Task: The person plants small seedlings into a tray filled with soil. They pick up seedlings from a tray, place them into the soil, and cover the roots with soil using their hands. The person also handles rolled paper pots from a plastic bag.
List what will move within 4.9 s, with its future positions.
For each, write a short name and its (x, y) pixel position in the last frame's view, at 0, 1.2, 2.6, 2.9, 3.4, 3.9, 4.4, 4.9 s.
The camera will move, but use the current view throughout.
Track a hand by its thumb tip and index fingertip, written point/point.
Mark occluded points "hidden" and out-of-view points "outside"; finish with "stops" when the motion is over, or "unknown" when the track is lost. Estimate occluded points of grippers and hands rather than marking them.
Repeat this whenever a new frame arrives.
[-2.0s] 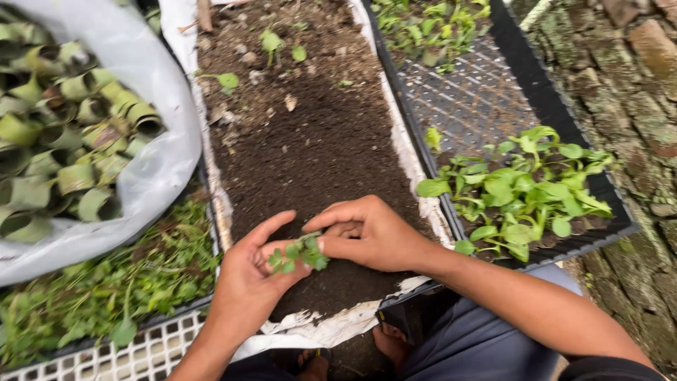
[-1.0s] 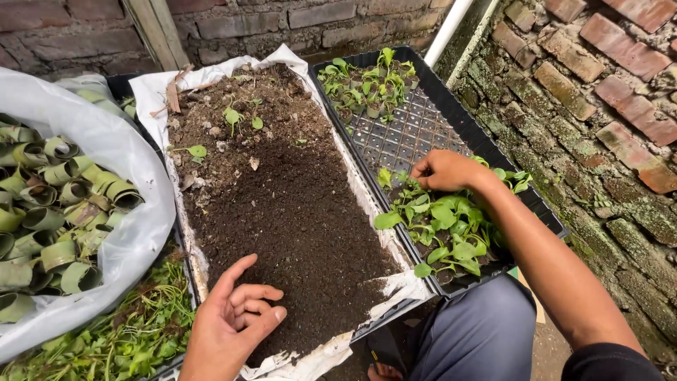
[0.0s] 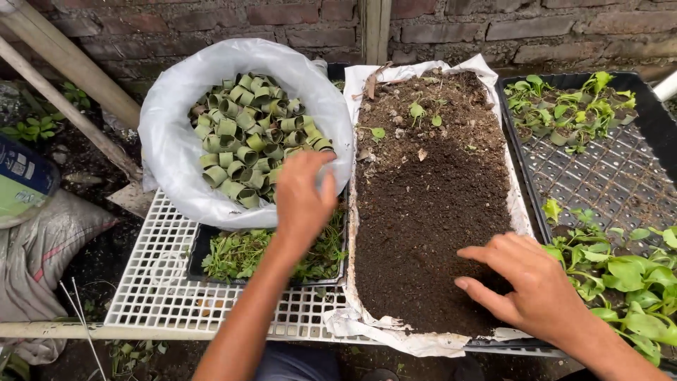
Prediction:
rolled green leaf pot: hidden hidden hidden hidden (379, 185) (416, 264) stops
left hand: (326, 171)/(334, 155) (240, 101)/(232, 98) (250, 101)/(247, 86) (256, 119)/(251, 116) (358, 181)/(366, 192) (387, 249)/(402, 237) (286, 240)/(288, 235) (305, 241)/(308, 234)
right hand: (459, 285)/(460, 258) (470, 287)/(463, 274) (468, 299)/(462, 284) (463, 299)/(456, 285) (472, 301)/(464, 287) (475, 296)/(468, 282) (481, 301)/(491, 301) (475, 298)/(477, 294)

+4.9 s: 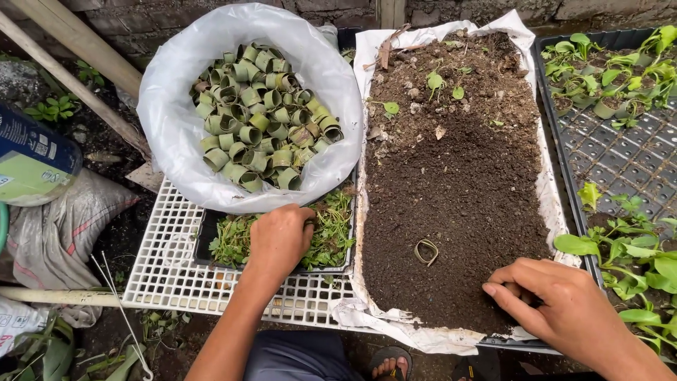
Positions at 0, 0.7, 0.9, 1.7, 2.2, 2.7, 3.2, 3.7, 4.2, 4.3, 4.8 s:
yellow-green lettuce seedling: hidden hidden hidden hidden (319, 229) (333, 236) (321, 238) (345, 192) (343, 225) (347, 228) (349, 227)
left hand: (306, 225)/(310, 217) (256, 204)/(256, 197) (258, 206)/(257, 191) (301, 246)/(298, 255) (306, 218)/(315, 225) (322, 215)/(330, 204) (335, 239)/(346, 226) (349, 235)/(346, 191) (358, 226)/(359, 215) (365, 232)/(365, 221) (371, 229)/(374, 221)
right hand: (488, 293)/(490, 288) (485, 297)/(488, 292) (472, 300)/(474, 294) (476, 298)/(476, 291) (444, 287)/(438, 271) (360, 228)/(348, 223) (362, 232)/(353, 228) (378, 190)/(364, 200) (371, 216)/(367, 235) (377, 222)/(374, 242) (402, 244)/(396, 230)

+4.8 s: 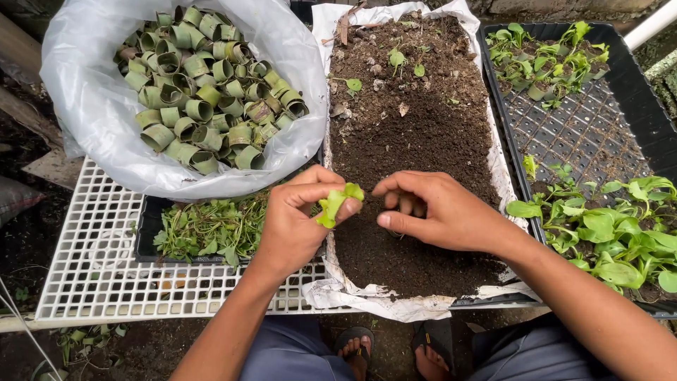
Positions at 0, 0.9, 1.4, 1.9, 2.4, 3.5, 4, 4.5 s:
yellow-green lettuce seedling: (338, 203) (374, 212) (374, 207) (379, 204) (385, 205) (381, 208) stops
left hand: (362, 204)/(363, 196) (385, 209)/(389, 203) (380, 207)/(385, 198) (378, 208)/(384, 199) (391, 211)/(393, 202) (393, 212)/(388, 209) (391, 215)/(389, 209) (387, 213)/(396, 207)
right hand: (386, 220)/(377, 207) (393, 208)/(385, 211) (378, 233)/(393, 219) (397, 244)/(403, 213) (422, 202)/(409, 208) (442, 201)/(419, 174) (416, 244)/(396, 220) (417, 234)/(406, 200)

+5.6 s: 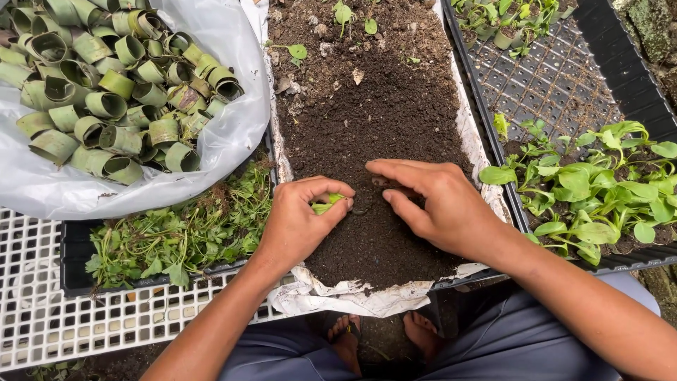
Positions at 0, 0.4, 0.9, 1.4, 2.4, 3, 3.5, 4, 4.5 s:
rolled green leaf pot: (360, 203) (360, 203) (360, 203) (360, 203) hidden hidden (361, 209) (378, 205) (377, 210)
yellow-green lettuce seedling: (329, 203) (330, 204) (332, 205) (324, 198) (328, 200) (330, 202) (331, 205) (352, 202) (345, 210)
left hand: (344, 201)/(355, 192) (348, 200)/(351, 190) (346, 201)/(352, 191) (332, 204)/(334, 169) (335, 205)/(329, 161) (338, 205)/(331, 164) (344, 214)/(343, 170) (380, 240)/(337, 157) (368, 219)/(338, 163)
right hand: (391, 197)/(367, 169) (380, 233)/(354, 200) (388, 224)/(358, 197) (372, 222)/(369, 211) (376, 232)/(346, 200) (388, 225)/(354, 201) (373, 223)/(355, 190) (381, 220)/(373, 186) (376, 222)/(371, 194)

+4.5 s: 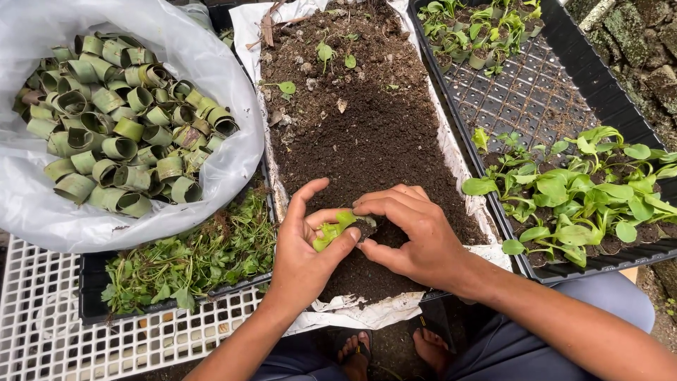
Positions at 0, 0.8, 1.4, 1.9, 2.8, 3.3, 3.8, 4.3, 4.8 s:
rolled green leaf pot: (363, 226) (361, 230) (361, 232) (516, 115) (522, 144) (525, 158) (525, 158) (525, 158) hidden
yellow-green lettuce seedling: (334, 229) (334, 232) (334, 231) (492, 116) (512, 133) (523, 143) stops
left hand: (355, 236)/(325, 186) (360, 237)/(324, 186) (360, 237)/(333, 184) (361, 246)/(329, 183) (384, 231)/(379, 192) (293, 152)/(291, 154) (134, 88)/(127, 100) (351, 207)/(349, 207) (199, 176)/(210, 171)
right hand: (362, 237)/(354, 212) (359, 238)/(352, 218) (357, 242)/(353, 219) (506, 133)/(499, 120) (486, 143)/(477, 138) (414, 231)/(411, 218) (418, 227)/(411, 216) (422, 228)/(415, 216) (420, 226)/(418, 223)

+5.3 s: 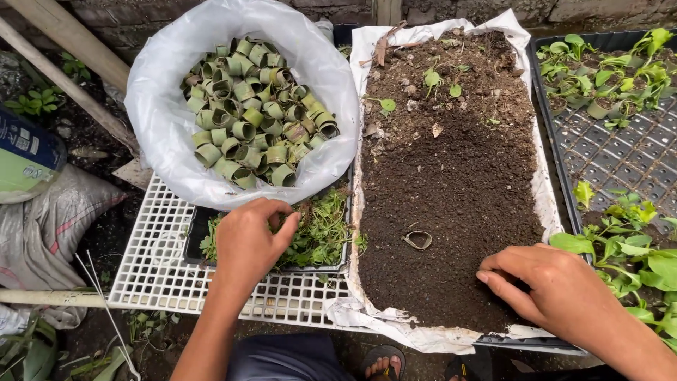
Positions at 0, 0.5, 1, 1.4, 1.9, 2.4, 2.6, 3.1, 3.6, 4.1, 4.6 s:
thin seedling with two oval leaves: hidden hidden hidden hidden hidden (275, 243) (330, 253) (287, 246) (291, 244) (353, 219) (348, 206)
left hand: (296, 216)/(289, 217) (252, 205)/(252, 202) (219, 199)/(214, 189) (233, 221)/(230, 206) (249, 238)/(245, 241) (302, 237)/(307, 243) (350, 250)/(355, 252) (304, 239)/(307, 247) (304, 240)/(307, 242) (374, 241)/(380, 226) (371, 231)/(379, 222)
right hand: (482, 280)/(486, 278) (481, 282)/(481, 276) (478, 283)/(479, 275) (479, 284)/(478, 275) (481, 285)/(480, 276) (457, 280)/(449, 245) (380, 283)/(372, 226) (358, 205)/(351, 191) (326, 241)/(321, 226) (389, 244)/(378, 246) (388, 245)/(374, 236)

